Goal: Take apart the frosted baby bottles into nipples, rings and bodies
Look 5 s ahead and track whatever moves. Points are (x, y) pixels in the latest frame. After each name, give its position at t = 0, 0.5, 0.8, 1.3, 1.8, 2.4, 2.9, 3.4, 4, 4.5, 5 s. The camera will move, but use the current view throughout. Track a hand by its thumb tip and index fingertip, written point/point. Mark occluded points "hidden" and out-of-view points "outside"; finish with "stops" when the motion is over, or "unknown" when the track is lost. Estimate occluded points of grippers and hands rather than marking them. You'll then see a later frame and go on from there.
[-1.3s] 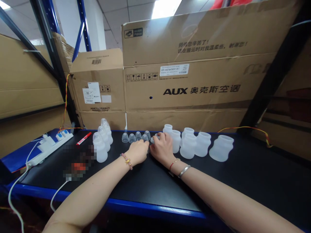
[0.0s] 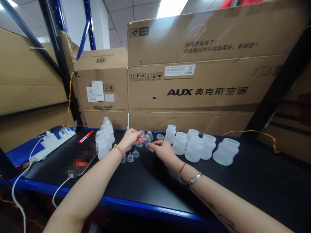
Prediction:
clear silicone nipple: (143, 137) (146, 138) (149, 137) (150, 137) (150, 138) (148, 146) stops
translucent screw ring: (150, 147) (148, 147) (154, 142) (152, 139) (151, 140) (148, 146) (147, 149) stops
left hand: (143, 135)/(142, 134) (146, 134)/(148, 130) (148, 130)/(145, 126) (151, 130)/(150, 130) (150, 136)/(153, 138) (146, 145)/(147, 140) (150, 145)/(151, 146) (147, 147)/(151, 147) (146, 147)/(151, 149) (146, 147)/(149, 148) (145, 151)/(148, 150)
right hand: (147, 144)/(149, 149) (150, 141)/(150, 144) (155, 139)/(156, 141) (154, 136)/(155, 135) unknown

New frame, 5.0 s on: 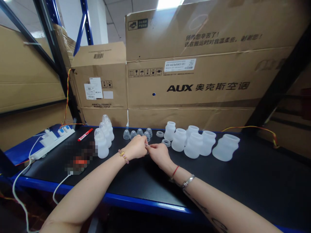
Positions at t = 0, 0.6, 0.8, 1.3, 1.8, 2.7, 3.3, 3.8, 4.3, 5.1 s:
left hand: (145, 148)/(147, 147) (145, 144)/(150, 145) (144, 143)/(147, 145) (146, 141)/(148, 140) (145, 142)/(147, 143) (144, 137)/(144, 137) (147, 138)/(147, 142) (144, 138)/(145, 140) (149, 140)/(148, 145) (148, 143)/(149, 148)
right hand: (145, 146)/(144, 152) (146, 144)/(147, 147) (145, 144)/(146, 147) (146, 141)/(147, 147) (146, 143)/(146, 147) (145, 136)/(149, 145) (147, 138)/(152, 147) (145, 140)/(151, 146) (146, 144)/(152, 150) (148, 145)/(155, 149)

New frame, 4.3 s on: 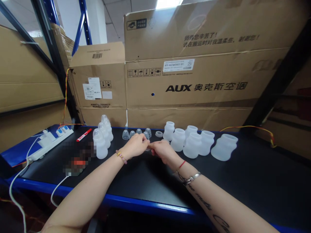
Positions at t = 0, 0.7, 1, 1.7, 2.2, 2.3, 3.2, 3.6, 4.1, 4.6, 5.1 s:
clear silicone nipple: (147, 145) (148, 148) (148, 148) (147, 148) (149, 148) (149, 148) (149, 146) (147, 141) (147, 139) (147, 138) (146, 141)
translucent screw ring: (147, 147) (148, 149) (149, 150) (147, 150) (149, 150) (149, 149) (149, 148) (147, 144) (148, 140) (148, 140) (146, 143)
left hand: (148, 141)/(147, 145) (147, 143)/(148, 148) (148, 142)/(148, 148) (145, 145)/(148, 147) (146, 142)/(149, 147) (147, 141)/(148, 146) (147, 139)/(148, 144) (144, 141)/(149, 137) (144, 140)/(149, 141) (146, 139)/(149, 140) (145, 138)/(147, 142)
right hand: (145, 144)/(151, 150) (147, 145)/(154, 149) (147, 145)/(153, 150) (147, 145)/(149, 149) (148, 145)/(153, 149) (148, 145)/(154, 148) (147, 141)/(149, 147) (145, 141)/(146, 144) stops

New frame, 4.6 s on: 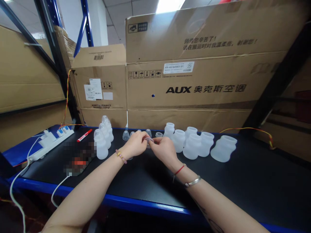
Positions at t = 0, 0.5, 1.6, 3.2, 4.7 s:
clear silicone nipple: (148, 139) (146, 142) (146, 142) (137, 132) (143, 133)
translucent screw ring: (149, 140) (146, 144) (146, 145) (137, 131) (143, 134)
frosted bottle body: (192, 148) (192, 148) (192, 148) (192, 148) (182, 152)
left hand: (146, 140)/(150, 141) (146, 139)/(147, 143) (146, 139)/(146, 141) (137, 130)/(138, 128) (142, 127)/(141, 127)
right hand: (150, 141)/(148, 145) (146, 144)/(147, 146) (149, 141)/(149, 144) (172, 144)/(184, 135) (172, 145)/(177, 141)

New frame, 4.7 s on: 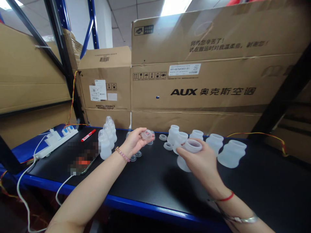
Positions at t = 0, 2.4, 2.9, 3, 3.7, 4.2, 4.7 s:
clear silicone nipple: (147, 135) (155, 139) stops
translucent screw ring: (147, 135) (156, 143) stops
frosted bottle body: (188, 156) hidden hidden (155, 157) stops
left hand: (146, 129)/(145, 129) (164, 146)/(160, 130) (163, 147)/(156, 126) (161, 146)/(158, 126) (163, 148)/(156, 125) (162, 147)/(156, 127) (155, 141)/(154, 125)

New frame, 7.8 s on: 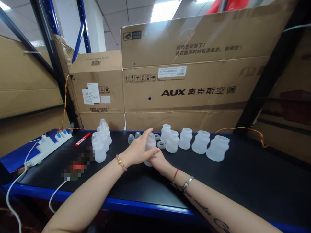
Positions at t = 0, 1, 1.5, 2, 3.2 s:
frosted bottle body: (150, 155) (120, 137) (117, 136) hidden (117, 137)
clear dome cap: (151, 139) (120, 126) (117, 125) hidden (116, 126)
left hand: (157, 148)/(154, 130) (124, 130)/(116, 121) (121, 132)/(112, 119) (122, 132)/(116, 117) (134, 153)/(136, 152)

